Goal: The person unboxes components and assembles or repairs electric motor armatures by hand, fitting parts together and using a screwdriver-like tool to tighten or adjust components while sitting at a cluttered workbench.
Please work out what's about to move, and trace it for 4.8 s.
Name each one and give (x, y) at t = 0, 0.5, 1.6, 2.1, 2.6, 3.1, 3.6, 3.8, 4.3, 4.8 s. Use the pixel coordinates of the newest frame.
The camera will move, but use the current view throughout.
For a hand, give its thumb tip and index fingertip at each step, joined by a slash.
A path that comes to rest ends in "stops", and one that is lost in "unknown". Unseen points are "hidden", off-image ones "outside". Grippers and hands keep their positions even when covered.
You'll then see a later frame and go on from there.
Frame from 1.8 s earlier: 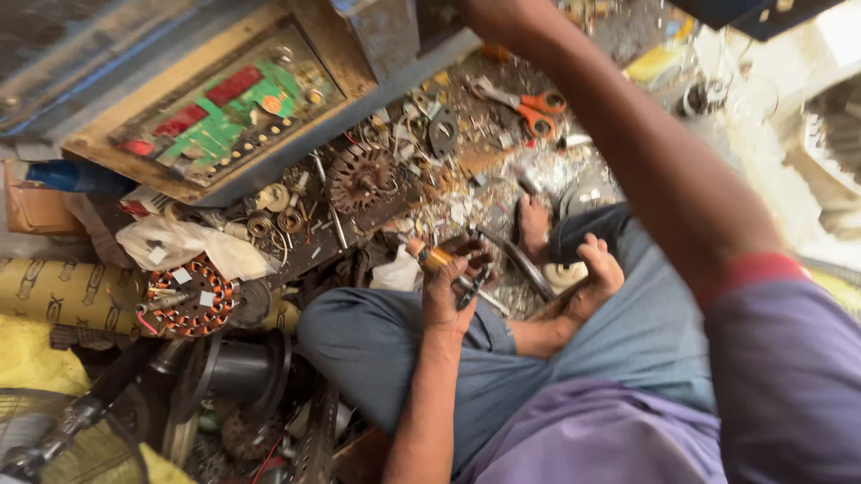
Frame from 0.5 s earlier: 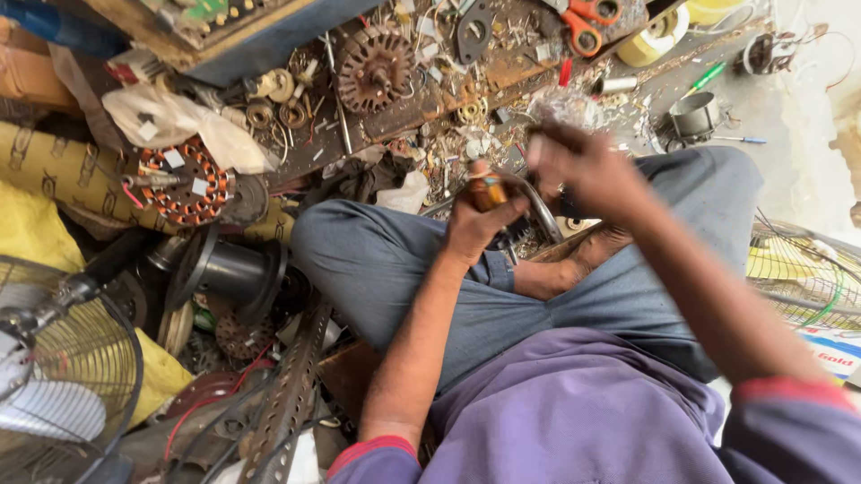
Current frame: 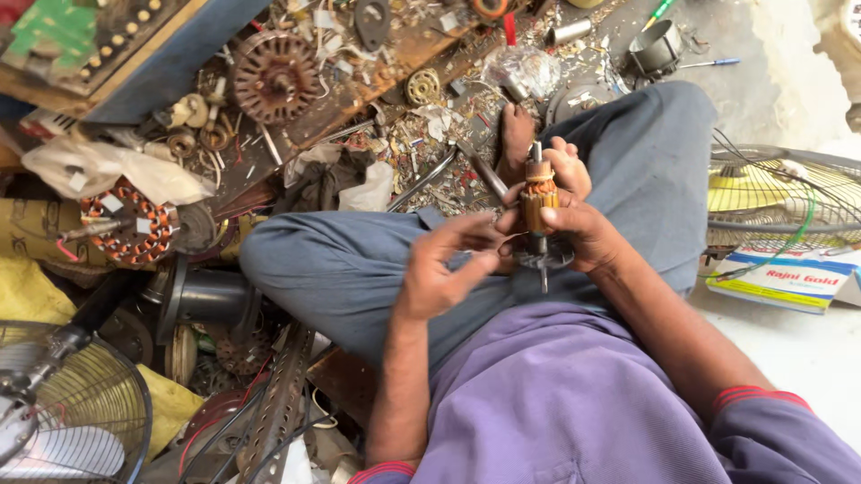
copper-wound armature with black fan: (540, 210) (555, 219) (562, 242) (563, 247) (573, 237) (595, 211) (586, 234) (586, 232) (564, 240) (561, 248)
rusty slotted stator with shaft: (276, 78) (276, 78) (276, 78) (276, 78) (276, 78) (276, 78) (279, 65) (245, 109) (240, 110) (236, 102)
left hand: (489, 260)/(489, 216) (561, 284)/(495, 211) (532, 302)/(517, 235) (505, 288)/(540, 259) (560, 306)/(527, 236) (484, 240)/(437, 185) (296, 82)/(231, 38) (262, 122)/(206, 80) (264, 126)/(184, 80) (326, 57)/(305, 42)
right hand: (552, 214)/(509, 198) (581, 225)/(535, 180) (605, 266)/(546, 211) (606, 266)/(544, 225) (614, 251)/(558, 202) (624, 194)/(570, 198) (592, 234)/(560, 220) (589, 232)/(560, 216) (566, 240)/(538, 218) (545, 264)/(534, 226)

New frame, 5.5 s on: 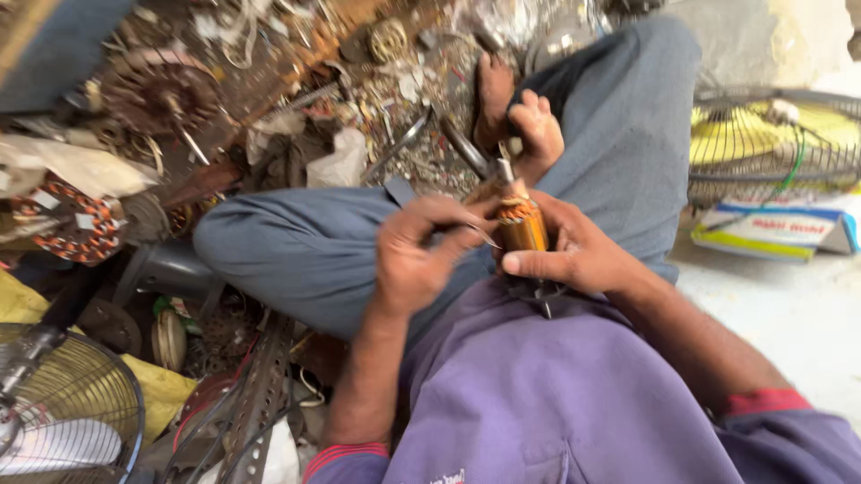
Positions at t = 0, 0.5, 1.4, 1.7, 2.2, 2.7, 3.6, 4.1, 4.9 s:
copper-wound armature with black fan: (522, 231) (509, 245) (520, 255) (515, 256) (512, 249) (515, 256) (501, 258) (510, 258) (517, 254)
left hand: (475, 228)/(466, 214) (524, 253)/(515, 243) (518, 256)/(503, 242) (516, 255)/(499, 251) (515, 251)/(494, 248) (511, 246)/(491, 243) (509, 260)/(488, 258) (501, 240)/(481, 243) (509, 243)/(497, 239)
right hand: (509, 263)/(493, 212) (504, 283)/(489, 218) (509, 279)/(518, 242) (513, 273)/(514, 235) (506, 275)/(505, 232) (506, 278)/(507, 231) (507, 283)/(502, 233) (509, 281)/(506, 234) (507, 278)/(510, 239)

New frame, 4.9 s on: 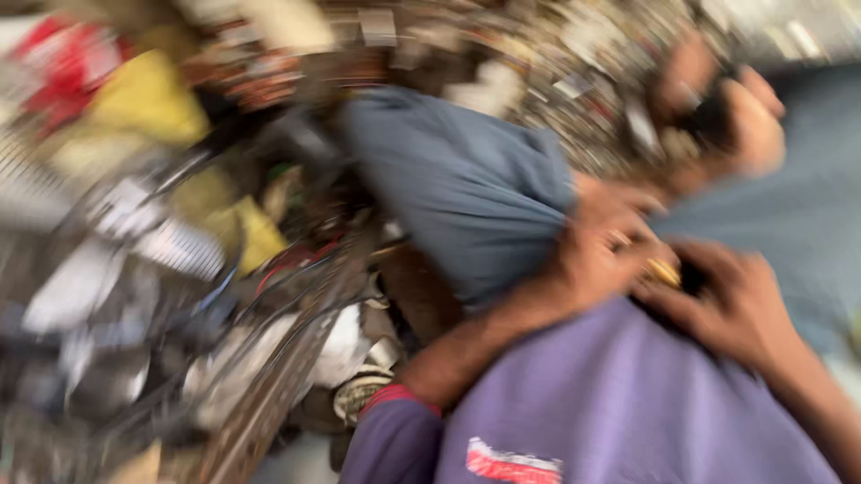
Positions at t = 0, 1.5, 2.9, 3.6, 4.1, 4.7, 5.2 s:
copper-wound armature with black fan: (661, 272) (741, 194) (677, 266) (675, 296) (670, 306) (672, 297) (671, 305)
left hand: (658, 257)/(648, 248) (558, 203)/(553, 192) (672, 257)/(656, 251) (669, 299)/(663, 287) (667, 314)/(662, 282) (672, 308)/(650, 283) (678, 312)/(661, 285)
right hand: (637, 290)/(655, 253) (758, 213)/(740, 194) (660, 276)/(687, 227) (644, 332)/(634, 300) (656, 333)/(634, 292) (652, 333)/(633, 299) (655, 330)/(636, 284)

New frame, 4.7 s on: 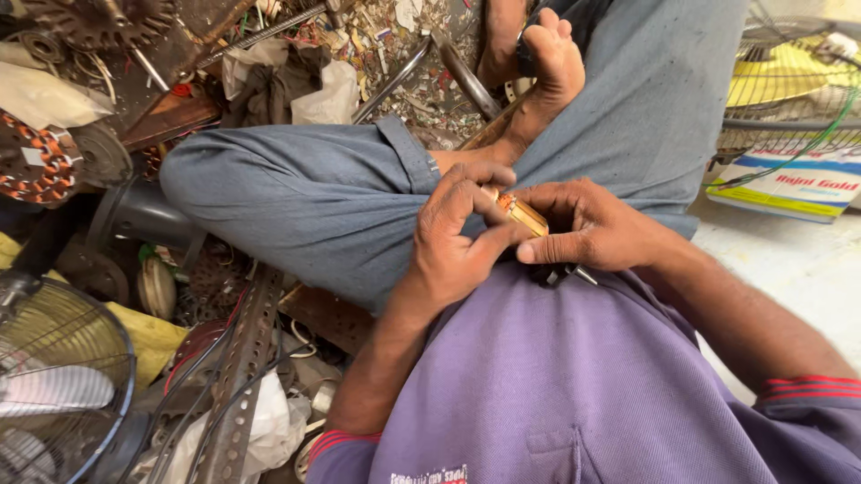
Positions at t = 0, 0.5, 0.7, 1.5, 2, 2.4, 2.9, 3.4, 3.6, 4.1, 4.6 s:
copper-wound armature with black fan: (526, 219) (527, 227) (529, 209) (522, 195) (519, 210) (509, 206) (511, 194) (519, 204) (524, 187) (517, 201) (514, 192)
left hand: (527, 230)/(498, 216) (531, 232)/(504, 214) (533, 212)/(504, 190) (526, 217)/(511, 208) (520, 212)/(496, 208) (509, 223)/(486, 221) (524, 218)/(502, 215) (529, 201)/(509, 199) (522, 204)/(499, 199) (520, 199)/(499, 198) (534, 201)/(511, 200)
right hand: (524, 259)/(503, 234) (524, 256)/(500, 220) (525, 238)/(499, 217) (547, 182)/(501, 193) (538, 192)/(497, 193) (533, 202)/(503, 186) (540, 184)/(502, 175) (541, 177)/(498, 179) (547, 173)/(504, 171) (544, 174)/(506, 170) (536, 178)/(497, 177)

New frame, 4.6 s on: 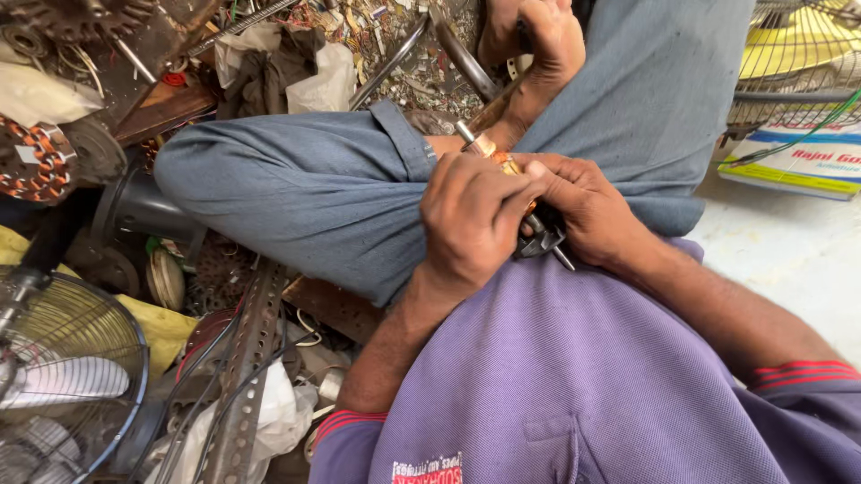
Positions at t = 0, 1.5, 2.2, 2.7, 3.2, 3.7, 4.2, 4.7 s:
copper-wound armature with black fan: (515, 186) (518, 213) (516, 205) (517, 195) (543, 193) (534, 195) (523, 170) (521, 165)
left hand: (534, 193)/(511, 193) (516, 190)/(497, 191) (509, 188)/(491, 189) (510, 187)/(492, 187) (492, 228)/(478, 217) (529, 195)/(520, 190) (532, 187)/(534, 182) (529, 178)/(513, 174)
right hand: (537, 170)/(498, 171) (539, 189)/(497, 187) (539, 181)/(494, 178) (545, 172)/(504, 169) (588, 174)/(508, 180) (571, 165)/(511, 183) (547, 153)/(506, 166) (550, 165)/(507, 149)

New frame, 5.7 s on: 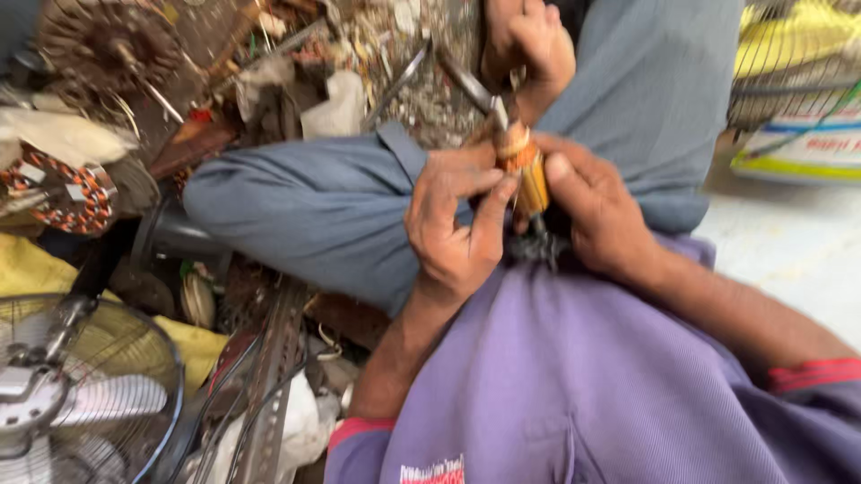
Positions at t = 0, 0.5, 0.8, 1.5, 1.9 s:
copper-wound armature with black fan: (526, 180) (518, 182) (524, 191) (517, 217) (527, 189)
left hand: (511, 194)/(494, 193) (507, 180)/(490, 178) (512, 211)/(497, 208) (536, 216)/(519, 212) (517, 217)/(503, 213)
right hand: (550, 181)/(516, 160) (541, 200)/(522, 164) (543, 197)/(517, 167) (543, 200)/(528, 166) (545, 205)/(530, 166)

